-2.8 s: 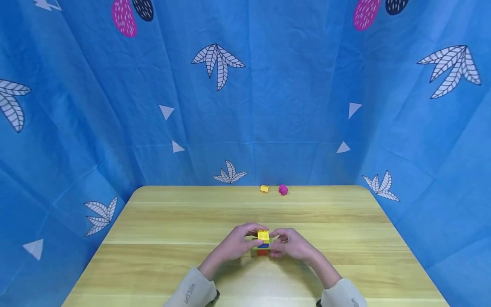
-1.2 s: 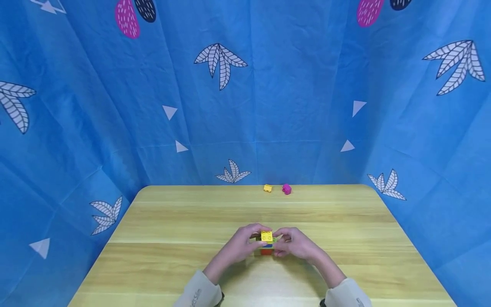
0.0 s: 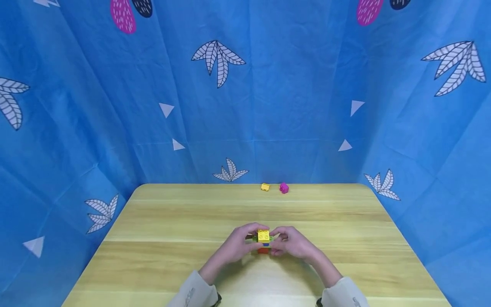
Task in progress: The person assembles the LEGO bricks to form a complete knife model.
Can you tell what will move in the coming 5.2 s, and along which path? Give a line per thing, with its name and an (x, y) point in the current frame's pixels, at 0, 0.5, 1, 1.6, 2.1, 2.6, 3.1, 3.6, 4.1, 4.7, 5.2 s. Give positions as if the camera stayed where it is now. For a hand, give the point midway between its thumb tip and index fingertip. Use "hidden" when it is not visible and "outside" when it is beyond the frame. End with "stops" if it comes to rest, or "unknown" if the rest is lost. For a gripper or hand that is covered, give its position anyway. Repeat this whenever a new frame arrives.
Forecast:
pink LEGO brick: (284, 188) (284, 188) (284, 188) (284, 188) (284, 188) (284, 188) (284, 188) (282, 193) (280, 197) (273, 206) (272, 215)
left hand: (268, 236) (261, 242) stops
right hand: (271, 239) (270, 239) (269, 240) (269, 240) (276, 229) (291, 191) (282, 187) (281, 193) (278, 195) (275, 207) (273, 216)

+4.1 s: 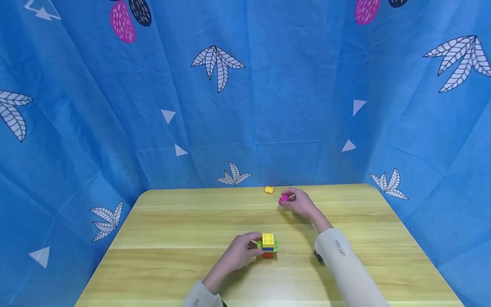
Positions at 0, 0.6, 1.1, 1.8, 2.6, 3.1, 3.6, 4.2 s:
pink LEGO brick: (284, 200) (277, 209) (277, 218) (274, 231) (269, 235) stops
right hand: (283, 198) (279, 210) (277, 219) (273, 231) (267, 236) stops

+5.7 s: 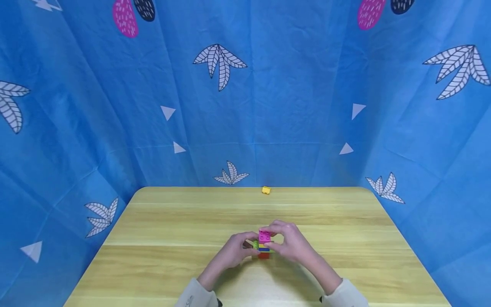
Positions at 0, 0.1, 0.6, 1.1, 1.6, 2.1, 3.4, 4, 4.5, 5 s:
sloped yellow LEGO brick: (265, 190) (265, 190) (265, 190) (265, 190) (265, 190) (265, 190) (269, 197) (274, 207) (277, 208) (277, 210)
right hand: (264, 237) (263, 237) (263, 237) (264, 237) (264, 237) (274, 220) (267, 198) (273, 206) stops

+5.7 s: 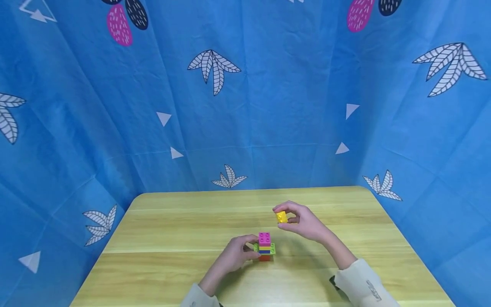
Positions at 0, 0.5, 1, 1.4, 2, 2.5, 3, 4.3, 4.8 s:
sloped yellow LEGO brick: (282, 217) (281, 221) (277, 227) (274, 232) (268, 235) stops
right hand: (276, 218) (276, 222) (273, 229) (271, 235) (264, 237) (262, 237) stops

